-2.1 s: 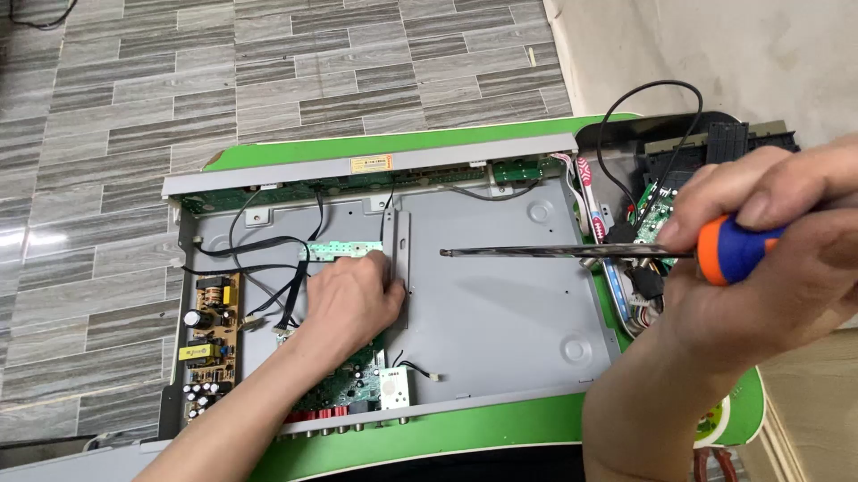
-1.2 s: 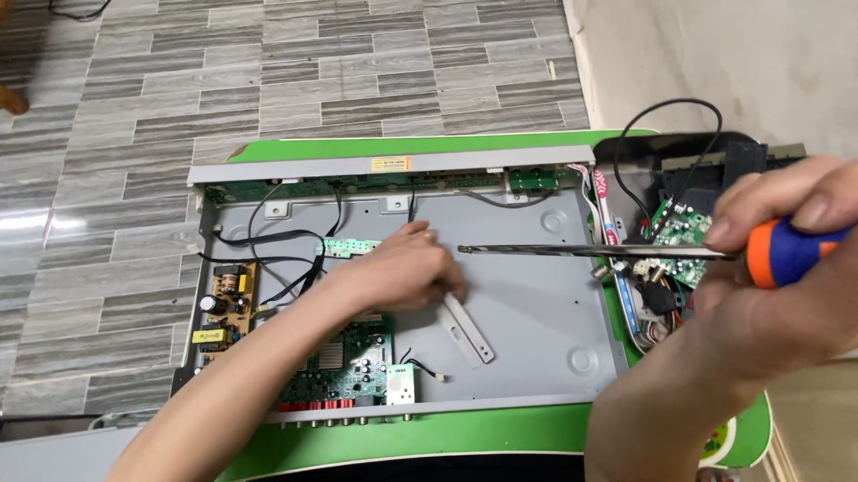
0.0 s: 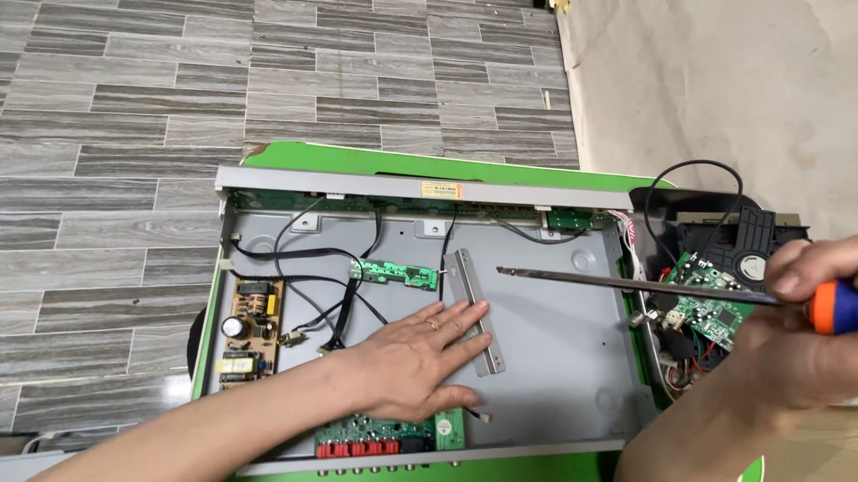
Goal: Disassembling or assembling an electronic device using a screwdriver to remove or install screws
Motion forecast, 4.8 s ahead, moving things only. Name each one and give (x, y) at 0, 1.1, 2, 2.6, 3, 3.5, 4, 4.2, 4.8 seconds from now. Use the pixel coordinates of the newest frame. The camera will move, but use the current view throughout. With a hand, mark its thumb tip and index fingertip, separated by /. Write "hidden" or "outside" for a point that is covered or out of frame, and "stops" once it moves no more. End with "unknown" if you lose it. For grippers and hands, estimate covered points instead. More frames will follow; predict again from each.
blue and orange screwdriver: (821, 307) (748, 226) (605, 169) (608, 165) (620, 165) (616, 164) (609, 169) (609, 170) (581, 179)
gray metal bracket: (476, 311) (474, 290) stops
small screw: (501, 269) (484, 257) (452, 226) (453, 228) (455, 230) (455, 231) (457, 226) (456, 226) (455, 218)
left hand: (475, 399)/(486, 336) (465, 375)/(463, 315) (460, 373)/(463, 318) stops
right hand: outside/(814, 291) (798, 184)/(782, 194) (645, 129)/(629, 145) (651, 122)/(632, 140) (669, 120)/(646, 138) (664, 119)/(640, 134) (652, 125)/(633, 142) (651, 129)/(630, 147) (607, 149)/(607, 152)

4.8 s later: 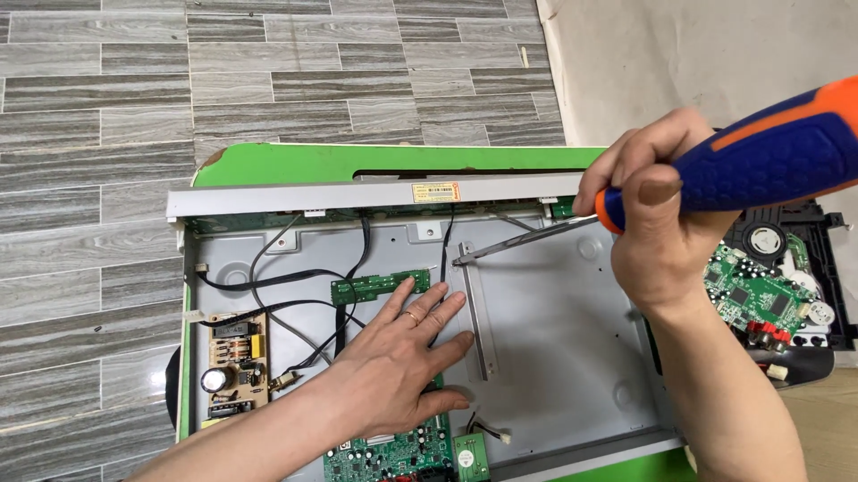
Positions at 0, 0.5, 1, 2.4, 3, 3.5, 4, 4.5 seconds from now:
blue and orange screwdriver: (610, 210) (598, 224) (619, 218) (664, 210) (677, 184) (675, 186) (690, 220) (693, 228)
small screw: (456, 262) (456, 262) (490, 263) (507, 267) (490, 263) (489, 263) (479, 257) (483, 258)
left hand: (467, 406)/(466, 342) (469, 404)/(467, 345) (454, 283)/(442, 251) (462, 273)/(457, 245) (460, 274)/(455, 245) (460, 274)/(453, 245) (460, 270)/(458, 245) (458, 265)/(459, 247)
right hand: (654, 184)/(636, 169) (622, 211)/(620, 184) (635, 197)/(626, 189) (720, 177)/(675, 170) (753, 140)/(689, 152) (746, 147)/(684, 154) (777, 200)/(712, 191) (787, 214)/(714, 199)

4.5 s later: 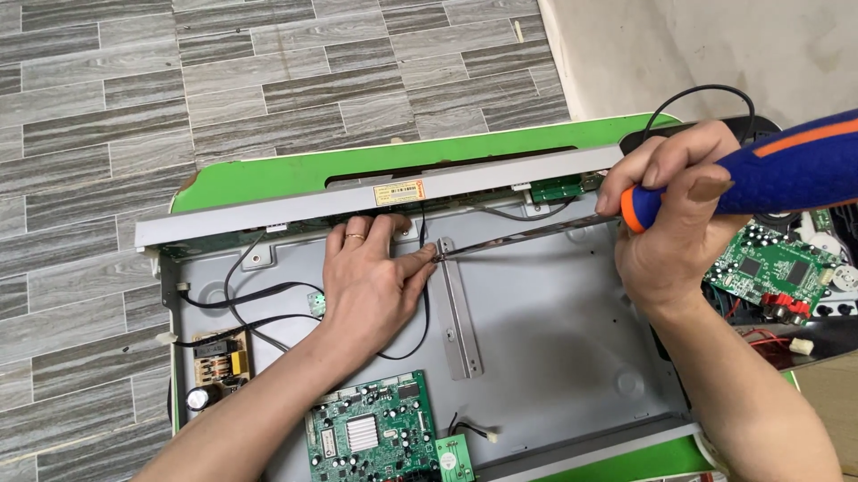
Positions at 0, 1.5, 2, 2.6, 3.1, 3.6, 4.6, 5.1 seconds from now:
blue and orange screwdriver: (635, 209) (688, 190) (697, 195) (681, 196) (612, 225) (624, 202) (576, 200) (565, 201)
small screw: (438, 257) (432, 263) (428, 269) (428, 272) (430, 277) (425, 276) (409, 275) (407, 275)
left hand: (430, 265)/(431, 245) (434, 273)/(433, 260) (430, 275)/(430, 265) (430, 277)/(431, 267) (435, 286)/(434, 276) (445, 315)/(428, 250) stops
right hand: (717, 186)/(664, 173) (813, 167)/(726, 149) (827, 168)/(733, 156) (805, 169)/(718, 155) (691, 226)/(641, 184) (706, 180)/(656, 160) (620, 175)/(599, 160) (602, 180)/(589, 162)

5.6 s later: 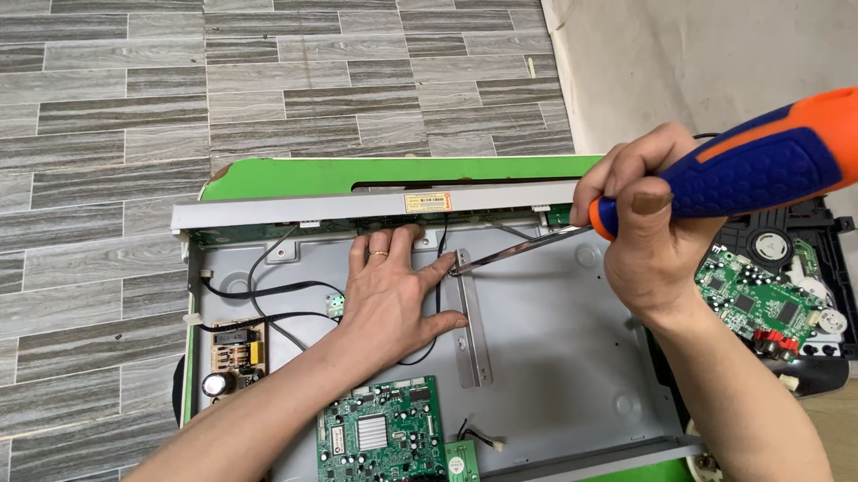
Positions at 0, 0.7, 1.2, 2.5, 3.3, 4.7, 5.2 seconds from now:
blue and orange screwdriver: (603, 217) (594, 209) (622, 183) (545, 176) (567, 184) (551, 178) (543, 198)
small screw: (454, 272) (459, 278) (464, 290) (456, 319) (466, 334) (462, 327) (460, 350)
right hand: (644, 199)/(626, 181) (638, 181)/(590, 178) (568, 191)/(588, 160) (637, 103)/(646, 108) (625, 102)/(689, 127) (575, 96)/(623, 108) (620, 129)/(618, 87)

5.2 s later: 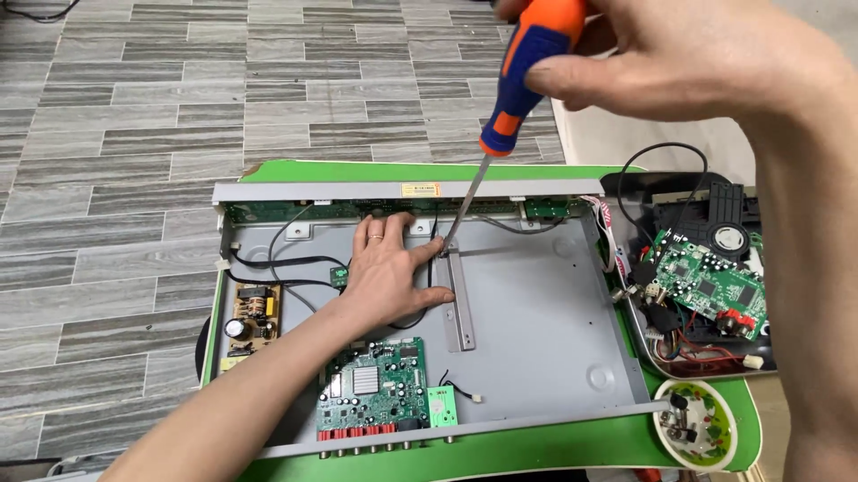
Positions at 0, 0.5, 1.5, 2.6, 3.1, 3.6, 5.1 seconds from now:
blue and orange screwdriver: (500, 135) (513, 126) (512, 132) (504, 137) (520, 129) (477, 142) (461, 122)
left hand: (449, 298)/(440, 241) (450, 299)/(440, 242) (451, 302)/(440, 245) (452, 306)/(439, 260) (450, 308)/(439, 261) (453, 309)/(441, 261) (436, 300)/(419, 239)
right hand: (543, 78)/(544, 56) (528, 85)/(558, 22) (538, 93)/(560, 45) (504, 89)/outside (529, 71)/outside (468, 94)/outside (485, 99)/(481, 7)

